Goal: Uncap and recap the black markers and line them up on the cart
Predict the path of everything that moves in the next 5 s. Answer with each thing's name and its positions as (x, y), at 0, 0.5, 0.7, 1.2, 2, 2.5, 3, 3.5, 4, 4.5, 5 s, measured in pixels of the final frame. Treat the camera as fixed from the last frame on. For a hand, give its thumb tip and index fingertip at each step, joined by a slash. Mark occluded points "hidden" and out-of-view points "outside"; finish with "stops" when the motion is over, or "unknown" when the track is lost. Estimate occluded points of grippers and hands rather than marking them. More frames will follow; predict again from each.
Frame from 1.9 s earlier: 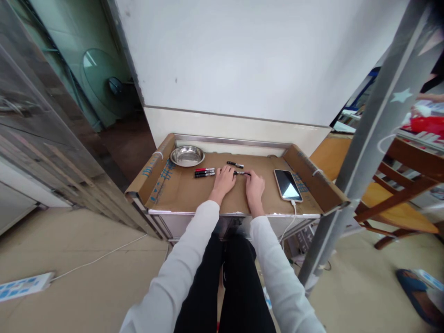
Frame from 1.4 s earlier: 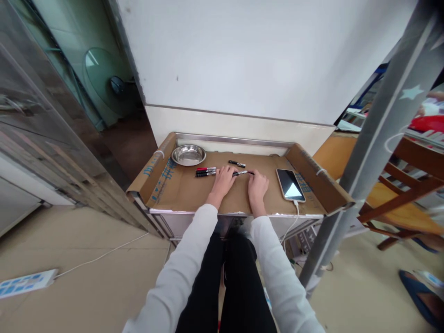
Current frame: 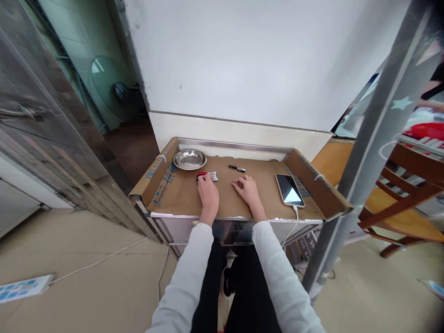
black marker: (237, 168) (237, 168) (235, 168) (236, 176) (233, 176) (231, 175) (233, 176) (237, 177) (237, 177) (234, 175) (218, 175)
left hand: (209, 182)/(212, 178) (233, 183)/(235, 181) (233, 182)/(234, 182) (233, 181)/(234, 179) (230, 180)/(234, 178) (230, 177)/(232, 176) (231, 179)/(236, 173) (235, 183)/(236, 175) (234, 180)/(235, 177) (231, 178)/(234, 175) (219, 180)/(221, 175)
right hand: (234, 184)/(233, 183) (245, 179)/(244, 170) (244, 178)/(243, 171) (244, 179)/(244, 175) (238, 179)/(236, 180) (237, 179)/(235, 179) (235, 181)/(232, 179) (245, 177)/(240, 177) (248, 177)/(244, 176) (243, 180)/(241, 168) (240, 184)/(245, 165)

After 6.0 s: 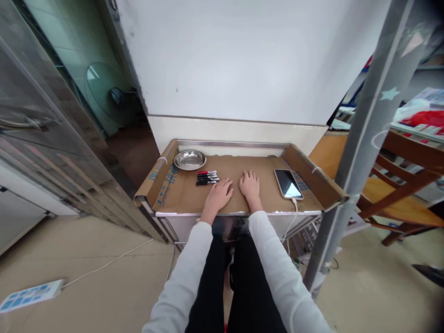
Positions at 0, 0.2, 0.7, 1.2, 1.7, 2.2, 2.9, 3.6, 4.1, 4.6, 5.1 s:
black marker: (205, 183) (205, 183) (208, 182) (208, 182) (230, 171) (233, 166) (226, 164) (230, 165) (230, 166) (233, 169) (233, 169)
left hand: (231, 190)/(233, 182) (229, 189)/(233, 185) (211, 187)/(208, 184) (213, 184)/(209, 184) (234, 167)/(231, 162) (233, 166)/(233, 156) (225, 166)/(227, 163) (230, 175)/(236, 172) (230, 173)/(230, 170) (230, 172)/(231, 171) (228, 170)/(232, 170)
right hand: (244, 179)/(245, 172) (244, 178)/(245, 172) (244, 178)/(245, 173) (245, 178)/(245, 173) (238, 170)/(236, 171) (239, 166)/(238, 166) (243, 167)/(245, 165) (240, 168)/(238, 167) (241, 175)/(233, 167) (238, 173)/(239, 172) (241, 173)/(238, 172)

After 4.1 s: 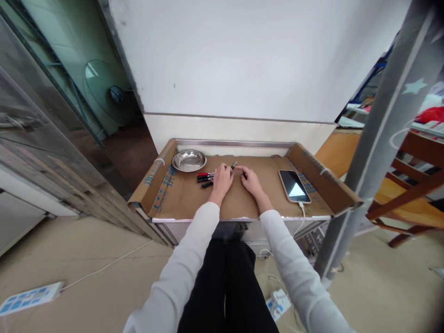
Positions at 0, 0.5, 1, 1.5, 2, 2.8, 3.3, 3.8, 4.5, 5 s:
black marker: (207, 185) (207, 185) (207, 185) (207, 185) (217, 183) (232, 181) (233, 170) (236, 168) (230, 166) (238, 176)
left hand: (232, 174)/(232, 172) (232, 173)/(233, 172) (229, 172)/(234, 171) (222, 172)/(224, 171) (221, 178)/(220, 174) (230, 184)/(232, 182) (236, 169)/(233, 162) (236, 168)/(234, 161) (226, 164)/(225, 160) (232, 179)/(236, 179)
right hand: (244, 177)/(235, 168) (240, 175)/(241, 173) (243, 174)/(240, 173) (243, 176)/(241, 174) (244, 173)/(244, 173) (240, 171)/(237, 174) (244, 169)/(242, 167) (244, 170)/(240, 166) (244, 170)/(247, 167) (245, 170)/(248, 168)

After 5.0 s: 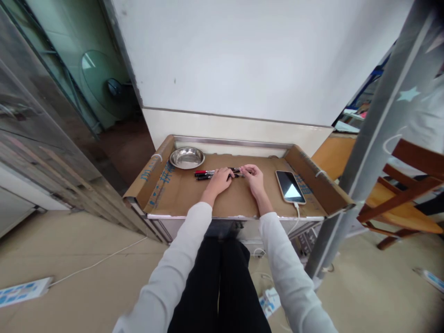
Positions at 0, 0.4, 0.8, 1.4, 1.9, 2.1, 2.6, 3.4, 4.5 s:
black marker: (204, 178) (204, 178) (204, 178) (204, 178) (213, 177) (216, 177) (220, 170) (223, 168) (228, 170)
left hand: (229, 178)/(234, 178) (227, 177)/(232, 173) (231, 176)/(231, 174) (221, 170)/(221, 170) (217, 178)/(214, 176) (220, 178)/(218, 176) (217, 167)/(210, 163) (215, 166)/(215, 161) (221, 169)/(222, 166)
right hand: (242, 169)/(246, 168) (236, 178)/(232, 174) (238, 177)/(237, 176) (240, 175)/(234, 172) (231, 173)/(229, 175) (234, 172)/(230, 171) (235, 169)/(232, 169) (237, 172)/(235, 171) (238, 172)/(238, 170)

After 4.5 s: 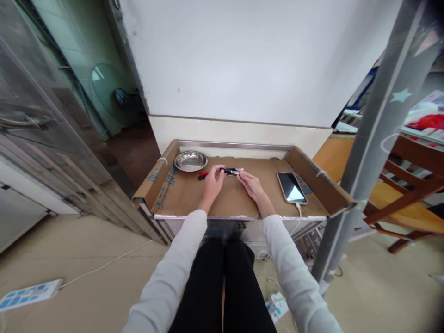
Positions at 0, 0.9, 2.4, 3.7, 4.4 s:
left hand: (223, 171)/(224, 168) (229, 180)/(233, 178) (227, 182)/(232, 178) (208, 178)/(205, 175) (211, 176)/(208, 174)
right hand: (239, 173)/(239, 171) (244, 171)/(246, 168) (240, 178)/(237, 177) (233, 180)/(230, 178) (244, 172)/(240, 170)

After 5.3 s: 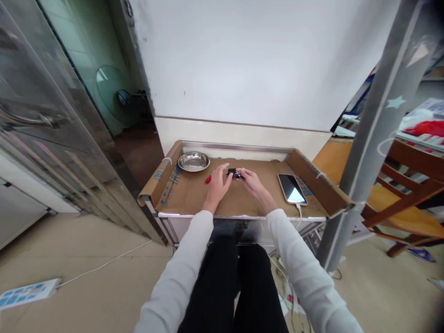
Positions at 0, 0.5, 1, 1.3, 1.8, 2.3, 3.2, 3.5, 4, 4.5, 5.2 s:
black marker: (230, 173) (234, 176) (232, 178) (239, 183) stops
red marker: (209, 179) (209, 179) (209, 179) (209, 179) (209, 179) (209, 179) (213, 174) (213, 173) (235, 180) (235, 177) (240, 189)
left hand: (231, 175)/(230, 166) (230, 174)/(230, 167) (229, 174)/(229, 175) (237, 186)/(237, 187) (234, 182)/(234, 181) (235, 185)/(233, 184) (215, 179)/(211, 176) (211, 175)/(212, 175) (238, 180)/(240, 176) (235, 178)/(239, 170) (237, 186)/(239, 187)
right hand: (239, 169)/(237, 171) (238, 175)/(237, 174) (250, 175)/(252, 174) (247, 175)/(248, 171) (242, 187)/(243, 176) (242, 185)/(239, 183) (245, 181)/(243, 178) (246, 180)/(242, 178) (241, 175)/(239, 174) (241, 176)/(239, 173) (253, 178)/(254, 175)

